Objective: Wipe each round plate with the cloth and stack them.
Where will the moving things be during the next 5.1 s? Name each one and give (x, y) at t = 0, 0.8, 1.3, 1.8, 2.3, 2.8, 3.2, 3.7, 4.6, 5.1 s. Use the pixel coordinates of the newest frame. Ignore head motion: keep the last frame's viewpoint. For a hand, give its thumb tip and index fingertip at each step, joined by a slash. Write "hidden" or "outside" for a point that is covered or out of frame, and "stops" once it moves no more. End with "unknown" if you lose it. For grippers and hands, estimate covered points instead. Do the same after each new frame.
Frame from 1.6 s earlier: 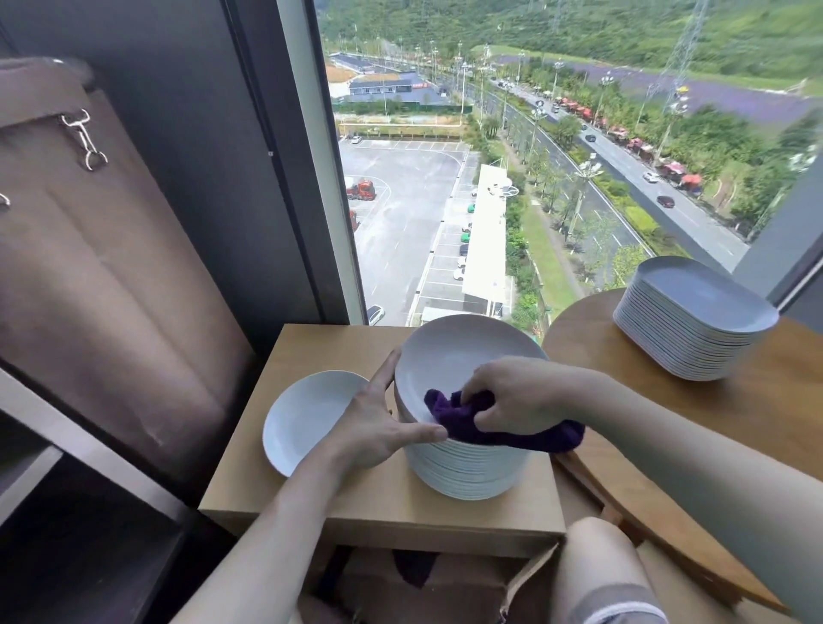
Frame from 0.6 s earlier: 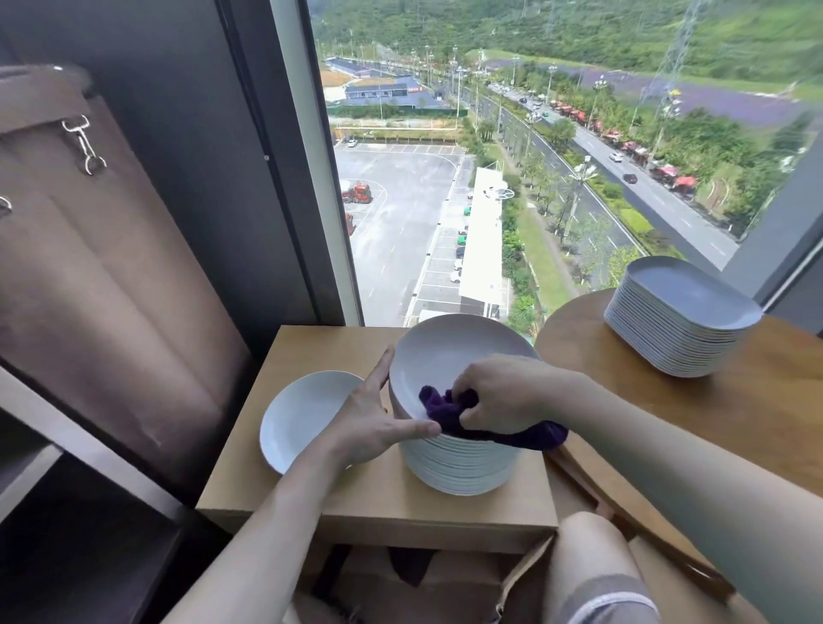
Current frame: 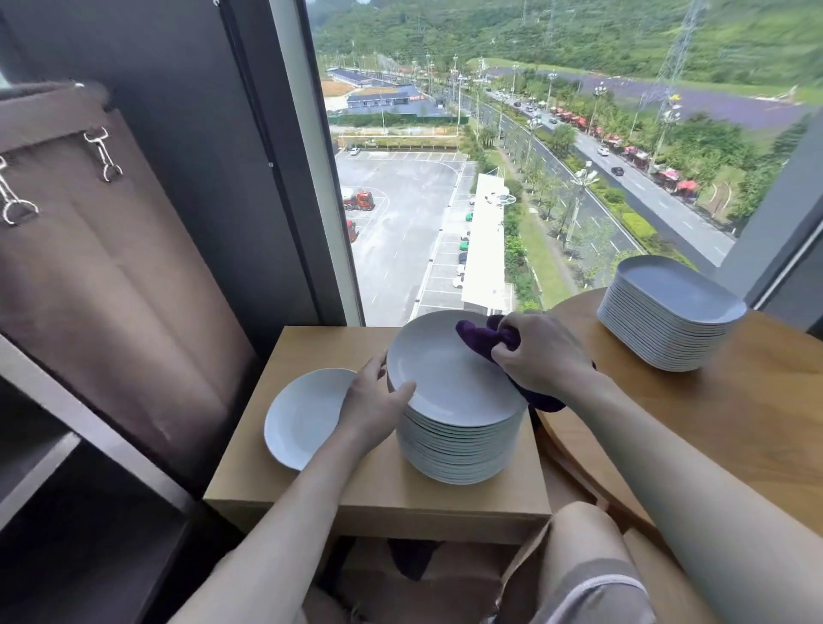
purple cloth: (507, 356) (527, 372) (497, 377) (486, 390) (491, 396) (495, 389) (498, 415) (444, 372) (459, 416) (473, 355)
round white plate: (458, 368) (440, 356) (306, 363) (310, 404) (318, 415) stops
left hand: (410, 379)/(400, 348) (368, 362)/(385, 332) (249, 418)/(259, 386) (261, 444)/(261, 410) (275, 454)/(256, 430) (291, 444)/(289, 423) (408, 378)/(400, 334) (401, 392)/(389, 341) (397, 393)/(391, 340) (403, 404)/(398, 341)
right hand: (500, 345)/(498, 339) (527, 350)/(521, 339) (491, 361)/(488, 347) (481, 372)/(476, 357) (486, 381)/(479, 363) (496, 373)/(486, 359) (486, 395)/(477, 388) (409, 372)/(406, 367) (432, 400)/(436, 406) (437, 344)/(441, 339)

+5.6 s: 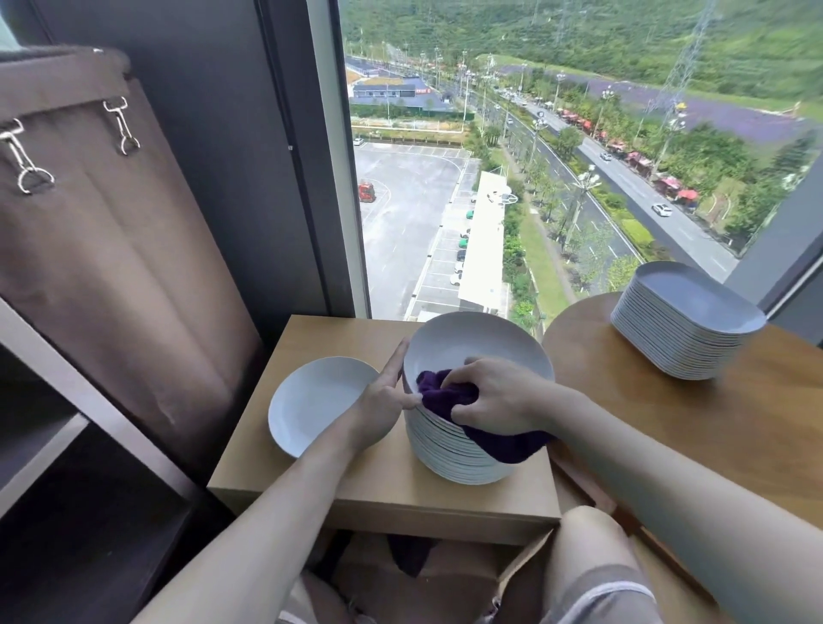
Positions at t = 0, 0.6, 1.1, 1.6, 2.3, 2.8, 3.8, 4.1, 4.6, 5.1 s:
purple cloth: (478, 414) (507, 354) (491, 421) (462, 362) (484, 422) (483, 355) (530, 401) (548, 392) (563, 381) (532, 402)
round white plate: (478, 372) (478, 372) (478, 372) (478, 372) (478, 372) (478, 372) (475, 370) (474, 363) (402, 343) (309, 385)
left hand: (418, 408)/(413, 342) (415, 395)/(436, 341) (411, 403)/(408, 343) (420, 397)/(424, 335) (412, 403)/(429, 344) (418, 402)/(432, 339) (412, 373)/(402, 388) (415, 351)/(411, 360) (332, 369)/(351, 357) (254, 439)/(265, 421)
right hand: (449, 404)/(441, 398) (475, 345)/(490, 344) (462, 408)/(457, 406) (431, 349)/(437, 338) (456, 410)/(455, 406) (453, 347)/(456, 337) (521, 382)/(512, 375) (547, 366)/(534, 360) (575, 360)/(558, 348) (526, 375)/(519, 364)

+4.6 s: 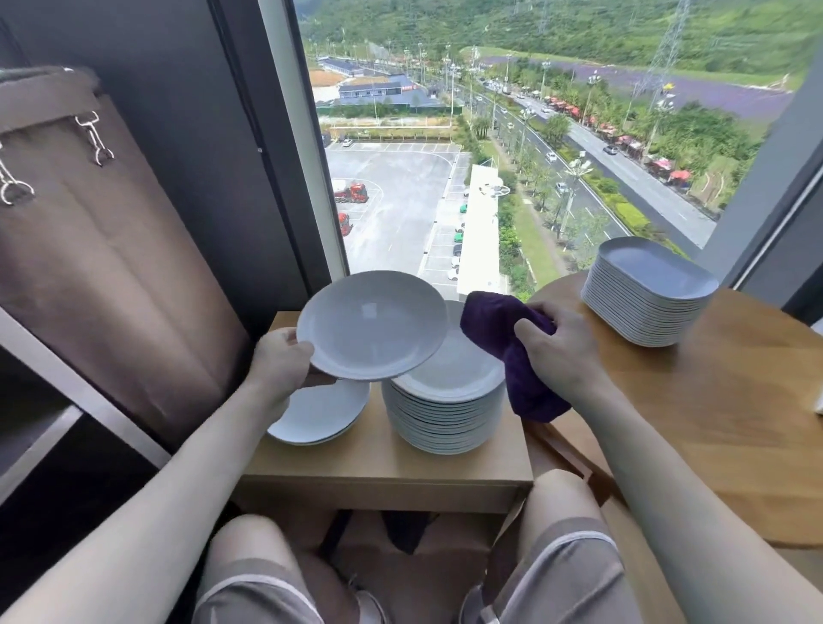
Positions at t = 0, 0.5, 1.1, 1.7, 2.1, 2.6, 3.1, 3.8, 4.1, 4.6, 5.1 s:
purple cloth: (512, 347) (488, 369) (473, 374) (471, 378) (467, 381) (465, 387) (442, 391) (467, 351) (454, 382) (445, 348) (464, 384)
round white plate: (372, 325) (290, 373) (307, 389) stops
left hand: (306, 352)/(323, 341) (239, 423)/(250, 407) (260, 425)/(249, 412) (257, 412)/(250, 405) (265, 415)/(259, 412) (388, 352)/(372, 318) (390, 373)/(388, 328) (387, 363)/(379, 324) stops
right hand: (521, 327)/(507, 318) (481, 345)/(475, 336) (469, 362)/(462, 346) (465, 365)/(459, 347) (464, 366)/(460, 350) (453, 372)/(452, 357) (405, 379)/(417, 380) (442, 340)/(450, 333) (421, 370)/(425, 374) (420, 343)/(421, 326) (439, 380)/(433, 370)

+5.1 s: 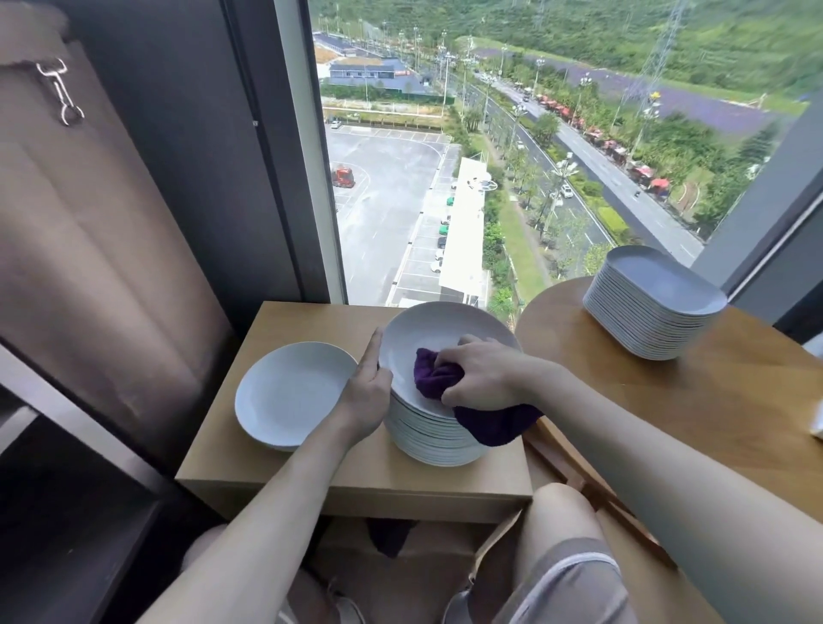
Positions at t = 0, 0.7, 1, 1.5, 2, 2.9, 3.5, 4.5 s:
purple cloth: (473, 396) (459, 352) (493, 397) (443, 375) (491, 384) (478, 352) (482, 416) (508, 421)
round white plate: (451, 362) (451, 362) (451, 362) (451, 362) (451, 362) (451, 362) (451, 362) (421, 349)
left hand: (384, 368)/(382, 325) (392, 372)/(388, 326) (392, 368)/(381, 326) (389, 365)/(397, 325) (392, 378)/(388, 328) (394, 377)/(395, 329) (397, 376)/(383, 334) (354, 349)/(345, 353)
right hand: (447, 391)/(439, 379) (435, 348)/(431, 325) (460, 386)/(449, 376) (415, 359)/(396, 346) (458, 384)/(457, 363) (451, 345)/(455, 335) (455, 393)/(450, 391) (506, 398)/(490, 378)

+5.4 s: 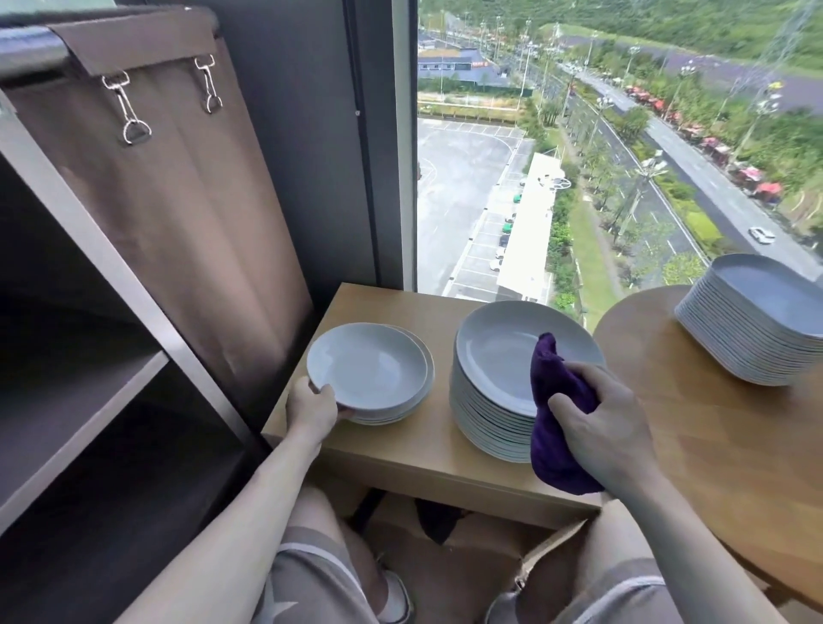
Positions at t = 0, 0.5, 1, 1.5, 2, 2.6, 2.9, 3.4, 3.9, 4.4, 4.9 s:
purple cloth: (559, 418) (561, 418) (583, 411) (531, 361) (508, 350) (576, 385) (546, 352) (533, 395) (563, 337) (533, 395) (567, 338)
left hand: (323, 391)/(326, 381) (326, 382)/(317, 379) (335, 387)/(308, 381) (482, 368)/(470, 324) (483, 375)/(470, 323) (472, 369)/(467, 323) (475, 369)/(465, 323) (472, 366)/(463, 323) (468, 366)/(464, 322) (476, 368)/(468, 319) (469, 368)/(472, 322)
right hand: (556, 401)/(543, 372) (557, 399)/(545, 372) (584, 394)/(564, 367) (513, 362)/(531, 328) (480, 357)/(479, 319) (555, 379)/(537, 356) (522, 347)/(522, 318) (522, 398)/(494, 386) (526, 344)/(529, 331) (528, 381)/(487, 382) (528, 336)/(535, 333)

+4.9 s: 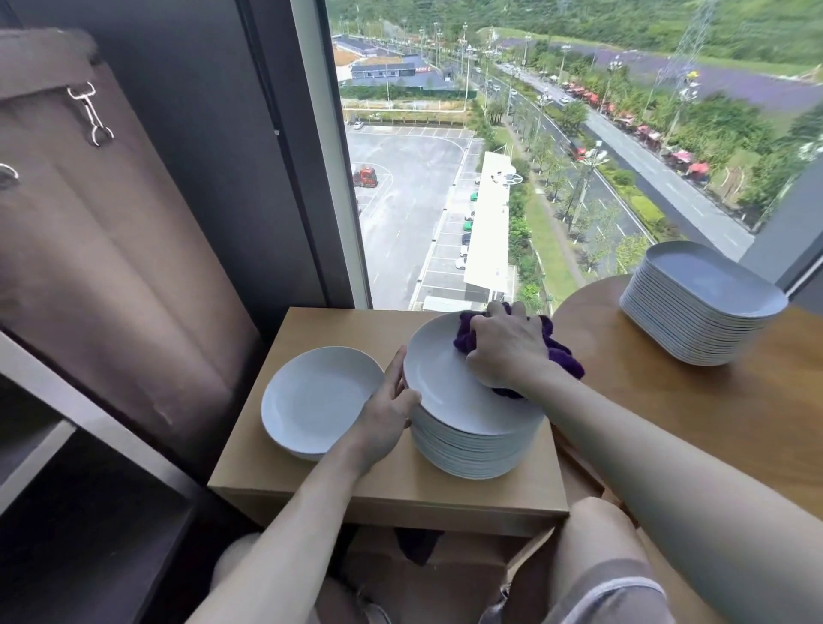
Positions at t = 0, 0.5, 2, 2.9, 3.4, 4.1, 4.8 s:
purple cloth: (514, 347) (472, 402) (561, 372) (515, 395) (543, 410) (519, 398) (499, 411)
round white plate: (475, 373) (475, 373) (475, 373) (475, 373) (468, 371) (349, 344) (321, 392)
left hand: (418, 392)/(418, 342) (414, 391)/(408, 341) (421, 392)/(416, 343) (416, 385)/(404, 366) (401, 363)/(409, 334) (293, 391)/(286, 367) (275, 430)/(266, 407)
right hand: (476, 350)/(483, 345) (445, 405)/(439, 403) (498, 374)/(514, 377) (475, 394)/(486, 395) (534, 371)/(526, 369) (528, 374)/(514, 359) (506, 393)/(487, 370)

